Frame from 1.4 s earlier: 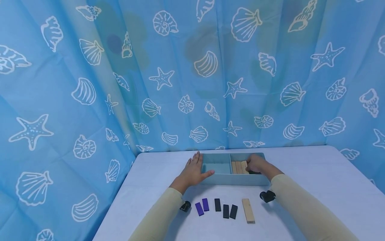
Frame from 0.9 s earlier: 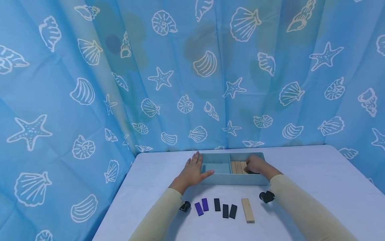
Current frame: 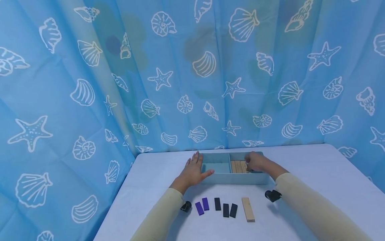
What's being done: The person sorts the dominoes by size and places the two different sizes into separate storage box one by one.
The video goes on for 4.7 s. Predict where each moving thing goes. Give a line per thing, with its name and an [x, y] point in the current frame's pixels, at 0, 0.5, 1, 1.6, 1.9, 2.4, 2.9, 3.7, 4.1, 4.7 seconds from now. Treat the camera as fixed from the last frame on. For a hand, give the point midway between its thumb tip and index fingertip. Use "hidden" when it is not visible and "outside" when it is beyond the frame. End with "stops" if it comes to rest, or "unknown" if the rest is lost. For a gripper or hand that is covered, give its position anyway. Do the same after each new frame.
large wooden domino: [248, 209] [248, 209] [248, 209] [248, 209] [248, 209] [248, 209] [246, 209] [249, 193] [253, 187] [259, 175]
right hand: [246, 162] [249, 162] [251, 163] [251, 183] [250, 191] [246, 204] [245, 205] [249, 183] [252, 176] [259, 168]

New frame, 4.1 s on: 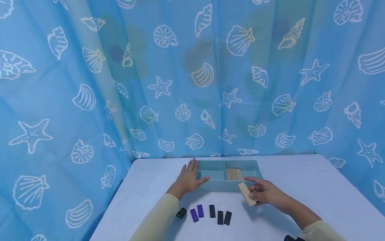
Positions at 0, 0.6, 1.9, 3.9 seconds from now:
large wooden domino: [247, 194] [254, 182] [249, 168] hidden
right hand: [247, 183] [253, 176] [250, 164] unknown

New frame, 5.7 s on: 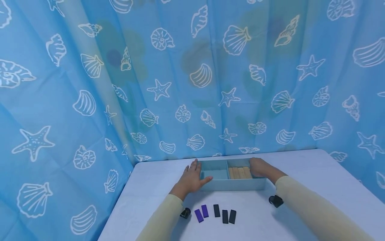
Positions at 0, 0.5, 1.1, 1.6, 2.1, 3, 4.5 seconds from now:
small purple domino: [199, 216] [199, 216] [199, 216] [199, 216] [199, 216] [199, 215] [203, 195]

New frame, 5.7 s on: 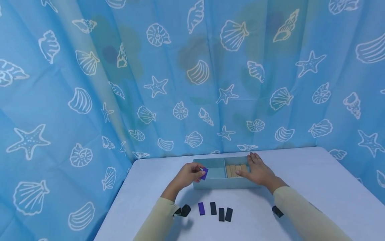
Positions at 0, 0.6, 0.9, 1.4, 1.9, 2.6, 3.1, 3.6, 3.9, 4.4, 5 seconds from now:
small purple domino: [204, 173] [208, 165] [213, 165] [217, 170] [220, 172] stops
left hand: [208, 168] [211, 161] [216, 161] [218, 166] [220, 169] [220, 169] [221, 168] [219, 165] [217, 168] [208, 181] [204, 204]

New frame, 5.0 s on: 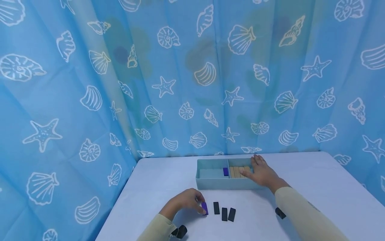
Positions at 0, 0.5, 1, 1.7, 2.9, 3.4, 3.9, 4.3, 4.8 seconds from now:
small purple domino: [205, 209] [205, 211] [207, 210] [209, 199] [215, 167] [214, 163] [218, 167] [219, 170] [220, 172]
left hand: [207, 204] [209, 207] [209, 206] [212, 196] [217, 164] [216, 160] [219, 163] [220, 166] [219, 167]

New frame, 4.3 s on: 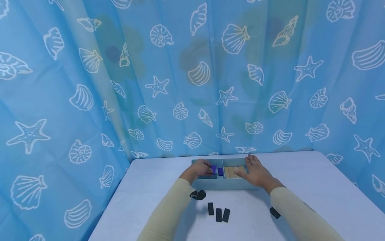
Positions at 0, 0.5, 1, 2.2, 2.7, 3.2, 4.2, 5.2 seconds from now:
left hand: [215, 166] [214, 167] [214, 168] [215, 168] [214, 163] [211, 164] [210, 192] [211, 203]

